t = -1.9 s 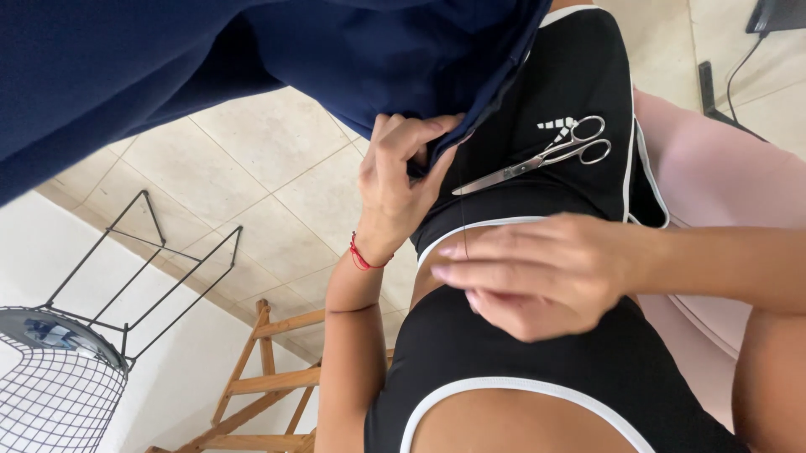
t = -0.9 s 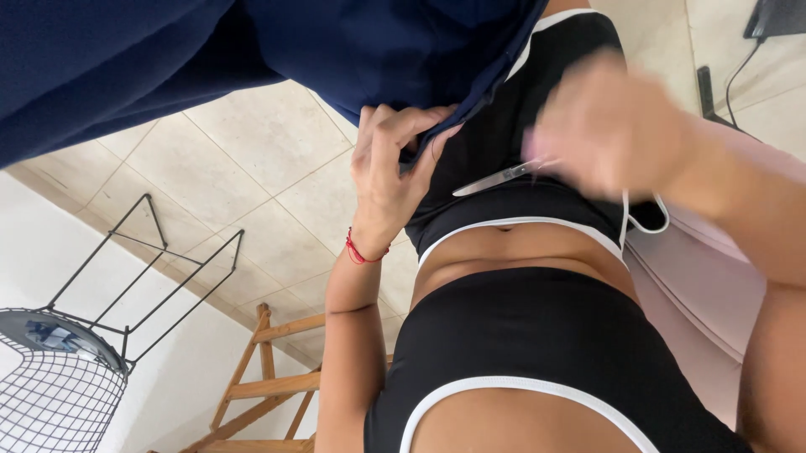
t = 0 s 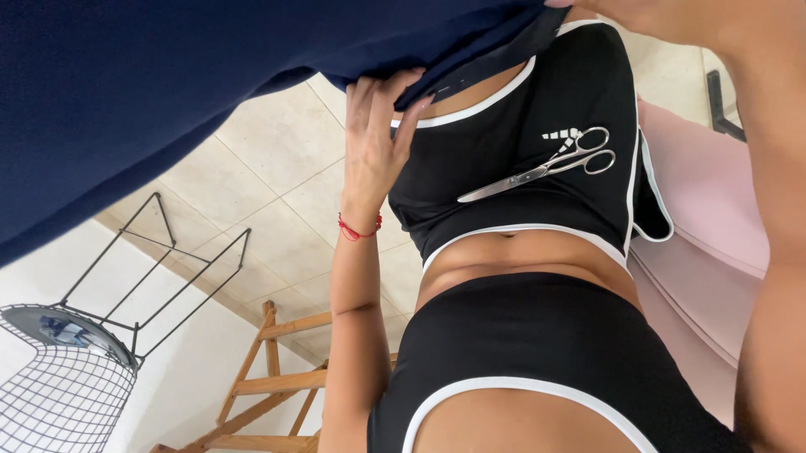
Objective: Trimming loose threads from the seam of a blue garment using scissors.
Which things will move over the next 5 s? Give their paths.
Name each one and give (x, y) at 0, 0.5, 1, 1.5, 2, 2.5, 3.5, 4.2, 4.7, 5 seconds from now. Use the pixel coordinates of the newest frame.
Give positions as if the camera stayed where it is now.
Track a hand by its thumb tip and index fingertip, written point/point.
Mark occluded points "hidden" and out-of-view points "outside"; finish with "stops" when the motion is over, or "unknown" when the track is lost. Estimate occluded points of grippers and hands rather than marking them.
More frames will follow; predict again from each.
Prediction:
navy blue garment: (214, 69) (212, 76) (216, 84) (238, 76) (242, 78) (246, 76) (244, 80) stops
sewing needle with dark thread: hidden hidden hidden hidden (493, 88) (493, 88) (492, 95) (489, 102) stops
left hand: (429, 99)/(418, 77) (399, 96)/(419, 85) (426, 96)/(438, 88) (452, 99)/(455, 105) (455, 108)/(457, 121) (457, 111)/(457, 126) (453, 114)/(454, 128) (450, 117)/(440, 148) stops

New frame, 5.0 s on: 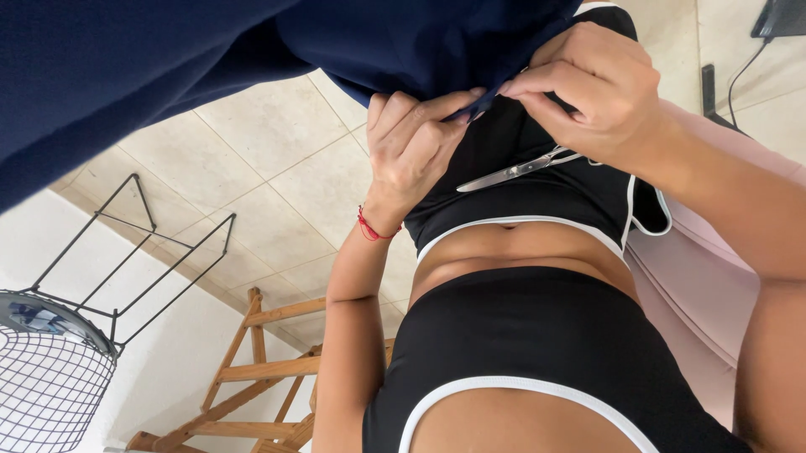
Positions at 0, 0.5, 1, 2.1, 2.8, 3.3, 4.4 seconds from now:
left hand: (464, 107)/(448, 137) (466, 110)/(450, 139) (466, 114)/(446, 146) (463, 117)/(447, 147) (466, 123)/(451, 146) (476, 125)/(443, 136) (472, 100)/(460, 75)
right hand: (511, 66)/(510, 82) (519, 69)/(509, 88) (516, 69)/(507, 91) (514, 65)/(506, 92) (511, 77)/(504, 88) (509, 82)/(508, 92) (483, 78)/(477, 102)

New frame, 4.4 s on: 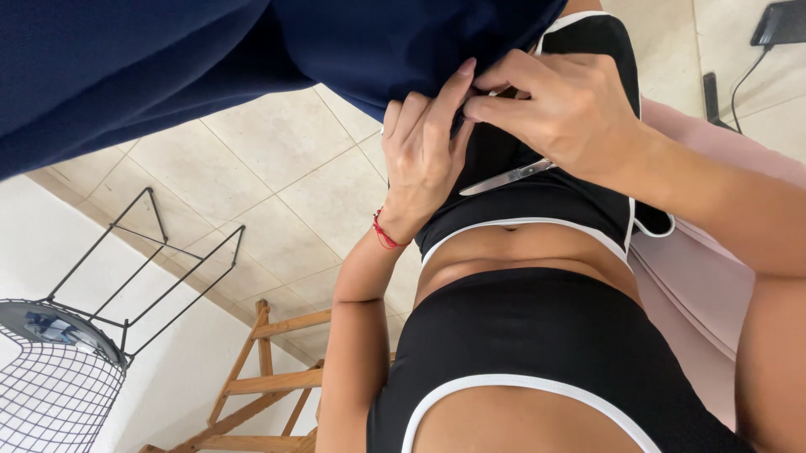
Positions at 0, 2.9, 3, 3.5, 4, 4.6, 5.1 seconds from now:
navy blue garment: (252, 57) outside outside outside outside outside outside
small silver pin: hidden (423, 104) (423, 104) (423, 104) (423, 104) (423, 104) (478, 80)
left hand: (471, 101)/(459, 77) (398, 102)/(396, 96) (389, 93)/(393, 86) (463, 115)/(455, 108) (439, 105)/(424, 75) (491, 87)/(488, 67) (488, 110)/(479, 52)
right hand: (481, 79)/(476, 101) outside (497, 2)/outside (490, 61)/(496, 30) (488, 4)/outside (503, 33)/(508, 16) (544, 55)/(542, 50)

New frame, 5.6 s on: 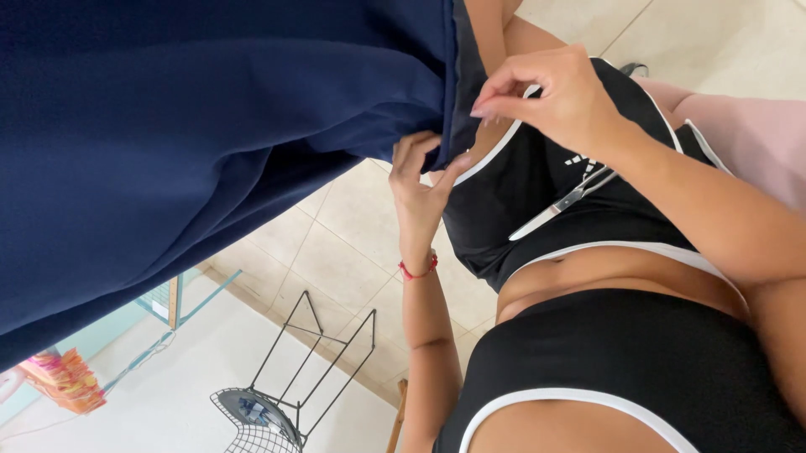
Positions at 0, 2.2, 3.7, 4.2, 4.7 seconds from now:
navy blue garment: (189, 132) (252, 114) (255, 129) (242, 151) (275, 100)
left hand: (468, 155)/(451, 144) (426, 133)/(427, 123) (456, 129)/(467, 113) (439, 167)/(433, 160) (501, 93)/(472, 77)

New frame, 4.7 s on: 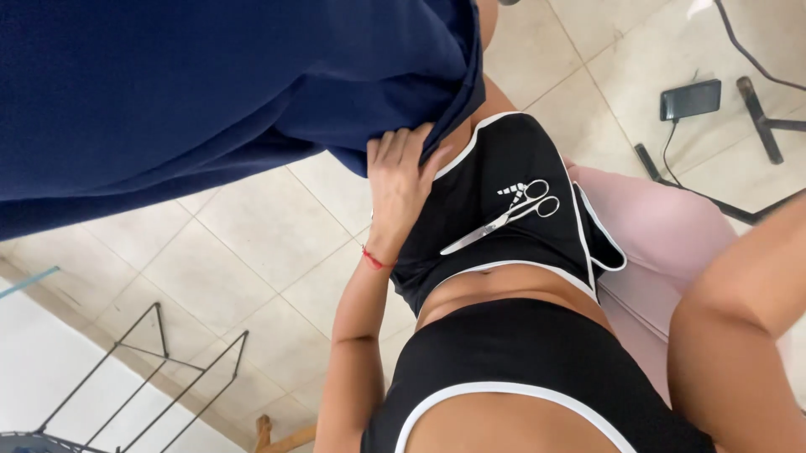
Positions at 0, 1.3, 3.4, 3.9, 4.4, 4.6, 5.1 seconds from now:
navy blue garment: (227, 94) (224, 143) (231, 132) (234, 135) (234, 137) (220, 140) (234, 138)
left hand: (451, 149)/(429, 130) (371, 189)/(373, 190) (353, 200)/(350, 212) (339, 196)/(338, 212) (373, 211)/(359, 203) (390, 188)/(383, 177) (396, 173)/(401, 153)

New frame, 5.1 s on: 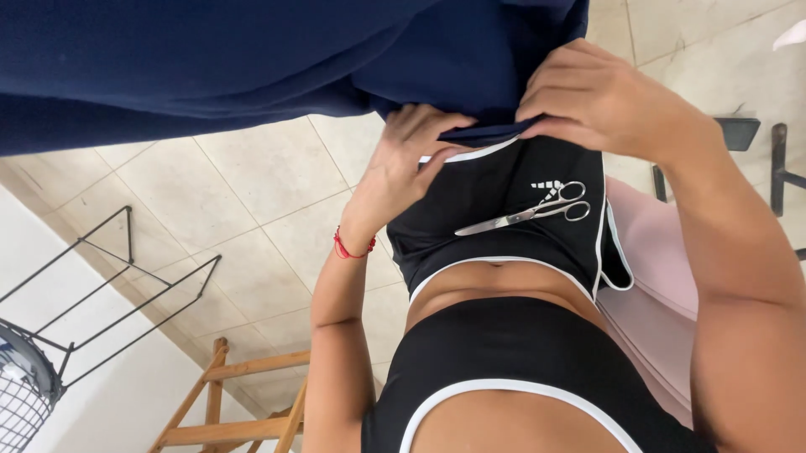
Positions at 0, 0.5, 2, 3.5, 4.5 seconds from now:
navy blue garment: (283, 60) (281, 64) (279, 47) (301, 71) (295, 75)
sewing needle with dark thread: hidden hidden hidden (653, 155) (500, 119)
left hand: (452, 148)/(466, 127) (456, 119)/(452, 104) (474, 114)/(483, 98) (447, 124)/(479, 124) (458, 132)/(463, 139)
right hand: (523, 136)/(520, 119) (538, 93)/(541, 71) (482, 140)/(482, 118) (651, 161)/(653, 166) (506, 114)/(508, 115)

